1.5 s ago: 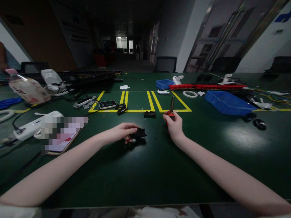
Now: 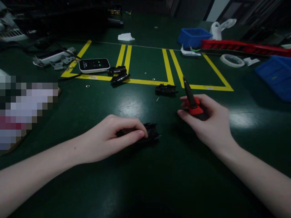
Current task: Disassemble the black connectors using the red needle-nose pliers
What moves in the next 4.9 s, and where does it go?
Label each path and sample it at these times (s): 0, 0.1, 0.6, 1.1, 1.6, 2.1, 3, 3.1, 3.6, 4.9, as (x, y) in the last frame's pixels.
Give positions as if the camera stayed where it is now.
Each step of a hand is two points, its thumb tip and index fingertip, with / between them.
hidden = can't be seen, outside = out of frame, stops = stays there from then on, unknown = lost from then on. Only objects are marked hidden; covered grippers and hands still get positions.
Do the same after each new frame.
red needle-nose pliers: (193, 105) (196, 103) (193, 110) (199, 109) stops
black connector: (145, 133) (146, 133) (143, 121) (142, 120) (137, 119) (134, 125) (138, 129) stops
small metal pin: (157, 99) (157, 99) (157, 99) hidden hidden hidden (142, 121) (144, 121) (146, 131) hidden
left hand: (146, 133)/(150, 140) (144, 135)/(149, 142) (129, 119)/(138, 124) (130, 119)/(138, 121) (137, 127)/(141, 116) (136, 127)/(141, 121) (139, 132)/(141, 126) (140, 134)/(142, 125) (140, 141)/(142, 124) (142, 135)/(146, 122)
right hand: (176, 110)/(179, 101) (177, 109)/(180, 100) (184, 118)/(180, 103) (155, 101)/(151, 93) (149, 112)/(150, 113) (148, 117)/(148, 123) (147, 116)/(145, 123) (147, 117)/(147, 123) (148, 125)/(149, 130) (149, 122)/(145, 129)

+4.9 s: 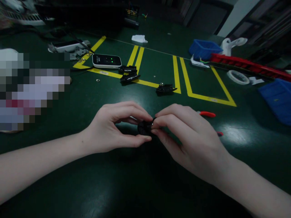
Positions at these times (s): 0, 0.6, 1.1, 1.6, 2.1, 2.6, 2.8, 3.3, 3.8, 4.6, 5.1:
red needle-nose pliers: (206, 118) (206, 118) (206, 118) (209, 117) (209, 123) (197, 122) (195, 122) (192, 121) stops
black connector: (146, 128) (147, 127) (152, 124) (154, 125) stops
black connector: (165, 90) (165, 90) (165, 90) (165, 90) (168, 91) (201, 128) (200, 129) (190, 135) (179, 135) (194, 134) (166, 112)
small metal pin: hidden hidden hidden hidden hidden hidden (188, 125) (188, 133) (189, 141) (201, 134) (172, 162)
left hand: (148, 135)/(154, 124) (148, 134)/(153, 125) (143, 128)/(148, 121) (148, 108)/(149, 104) (164, 97)/(168, 87) (176, 133)/(199, 112) (174, 138)/(199, 107) (188, 151)/(208, 120) (180, 143)/(202, 124) (194, 136)/(227, 127) (165, 120)/(177, 105)
right hand: (157, 124)/(152, 130) (153, 131)/(151, 130) (192, 128)/(196, 102) (197, 124)/(199, 111) (200, 130)/(206, 115) (195, 129)/(198, 115) (193, 129)/(195, 111) (214, 130)/(193, 139) (196, 127)/(184, 133) (190, 124)/(191, 129) (191, 153)/(185, 145)

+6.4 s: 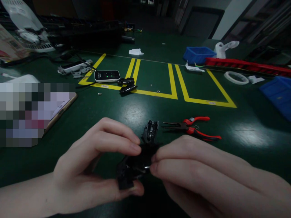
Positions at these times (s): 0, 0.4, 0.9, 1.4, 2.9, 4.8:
black connector: (135, 166) (133, 167) (131, 164) (129, 162) (147, 141) (120, 180)
small metal pin: (147, 168) (143, 167) (142, 163) (138, 158) hidden hidden
left hand: (142, 183)/(139, 152) (145, 191)/(141, 148) (144, 171)/(140, 144) (138, 165)/(134, 154) (131, 164)/(154, 167) (126, 217)/(130, 150)
right hand: (155, 184)/(145, 177) (158, 166)/(144, 162) (143, 170)/(121, 161) (139, 177)/(125, 162) (138, 144)/(133, 142) unknown

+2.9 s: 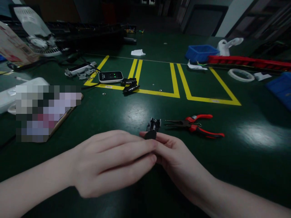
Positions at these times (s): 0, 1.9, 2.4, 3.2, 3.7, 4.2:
black connector: (154, 125) (154, 125) (154, 125) (154, 125) (154, 125) (155, 108)
black connector: (151, 137) (126, 167) (125, 166) (126, 155) (130, 121) (135, 118)
left hand: (135, 157)/(157, 160) (133, 197)/(135, 142) (133, 178)/(135, 144) (142, 169)/(133, 139) (133, 131)/(124, 117) (131, 125)/(125, 115)

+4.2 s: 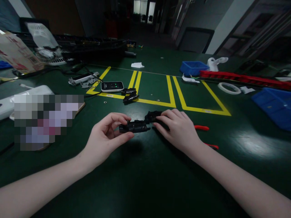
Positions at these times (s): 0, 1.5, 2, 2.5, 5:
red needle-nose pliers: (202, 134) (182, 151) (186, 157) hidden (174, 146)
black connector: (135, 127) (140, 146) (139, 147) (140, 148) (145, 137)
left hand: (131, 134)/(126, 123) (143, 155)/(146, 139) (143, 162)/(149, 132) (143, 161)/(148, 134) (139, 149)/(141, 129)
right hand: (154, 125)/(155, 118) (174, 158)/(178, 138) (184, 166)/(180, 138) unknown

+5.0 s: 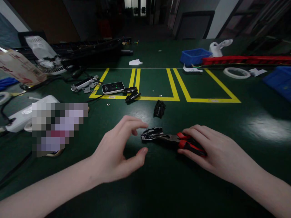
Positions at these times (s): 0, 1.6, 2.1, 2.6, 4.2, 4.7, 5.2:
red needle-nose pliers: (182, 141) hidden hidden (195, 139) (203, 145) (200, 146) (198, 147)
black connector: (151, 134) (151, 139) (147, 130) (153, 128) (156, 141) stops
left hand: (147, 148)/(147, 127) (157, 148)/(160, 129) (157, 141)/(158, 125) (159, 144)/(156, 112) (153, 166)/(163, 125) (157, 166)/(163, 126) (156, 166)/(164, 124)

